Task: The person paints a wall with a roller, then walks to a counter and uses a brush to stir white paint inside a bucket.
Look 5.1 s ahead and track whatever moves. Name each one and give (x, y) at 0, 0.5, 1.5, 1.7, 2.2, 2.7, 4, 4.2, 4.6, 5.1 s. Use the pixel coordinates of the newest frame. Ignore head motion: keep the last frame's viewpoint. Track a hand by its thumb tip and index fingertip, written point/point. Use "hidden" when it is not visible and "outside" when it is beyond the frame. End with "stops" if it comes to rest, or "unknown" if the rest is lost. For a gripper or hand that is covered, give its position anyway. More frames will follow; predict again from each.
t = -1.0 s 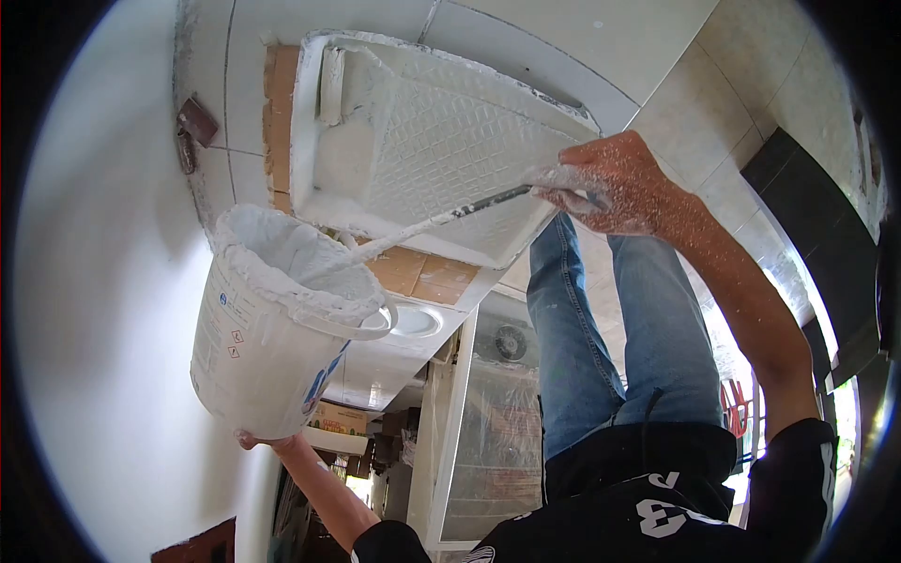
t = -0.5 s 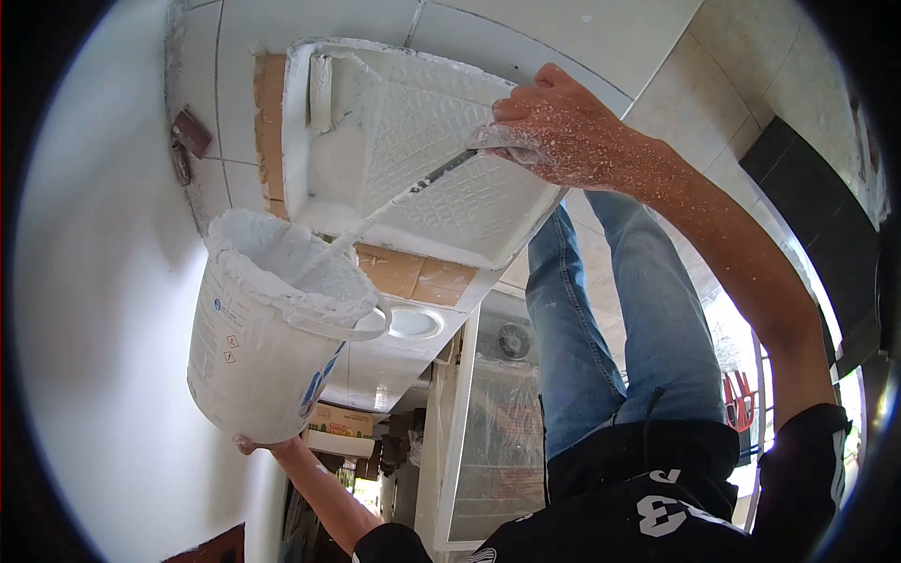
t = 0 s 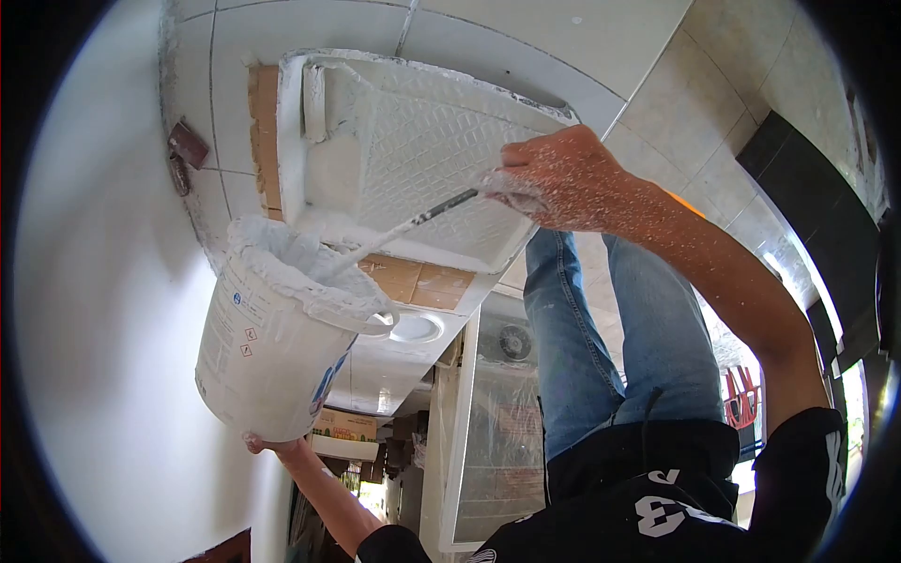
white paint bucket: (282, 335) (279, 331) (277, 323) (276, 325) (277, 325) (277, 328) (273, 316) (274, 314) (277, 312) (273, 306)
long paint-covered brush: (415, 222) (418, 247) (465, 234) (465, 215) (462, 203) (471, 192) (458, 238) (469, 199) (448, 249) (437, 252)
left hand: (238, 435)/(235, 384) (237, 429)/(232, 377) (220, 423)/(224, 372) (223, 425)/(227, 372) (225, 428)/(228, 373) (226, 430)/(228, 378) (214, 412)/(222, 360) (218, 408)/(223, 358) (220, 407)/(226, 358) (228, 402)/(223, 354)
right hand: (502, 198)/(497, 187) (502, 225)/(495, 210) (556, 226)/(548, 206) (562, 216)/(555, 200) (559, 203)/(552, 192) (574, 197)/(570, 178) (545, 233)/(539, 211) (563, 206)/(560, 188) (536, 236)/(535, 217) (524, 244)/(531, 227)

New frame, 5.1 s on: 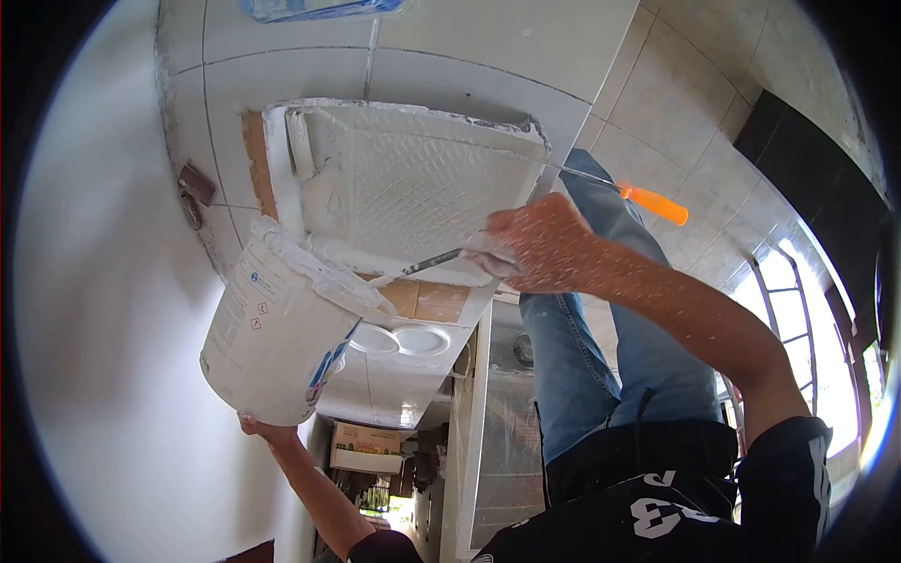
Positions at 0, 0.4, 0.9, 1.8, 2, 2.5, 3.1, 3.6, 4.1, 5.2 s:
white paint bucket: (280, 325) (274, 338) hidden hidden (282, 339) (282, 338) (285, 347) hidden hidden (344, 384)
long paint-covered brush: (404, 272) (437, 250) (395, 272) (417, 230) (430, 223) (433, 220) (422, 249) (331, 362) (303, 458) (364, 449)
left hand: (241, 408)/(238, 369) (222, 426)/(227, 379) unknown
right hand: (481, 258)/(491, 242) (528, 252)/(526, 234) (471, 251)/(469, 231) (517, 215)/(510, 194) (522, 210)/(529, 193) (534, 208)/(532, 191) (530, 242)/(538, 219) (422, 341)/(416, 313) (355, 467)/(334, 464) (414, 489)/(406, 489)

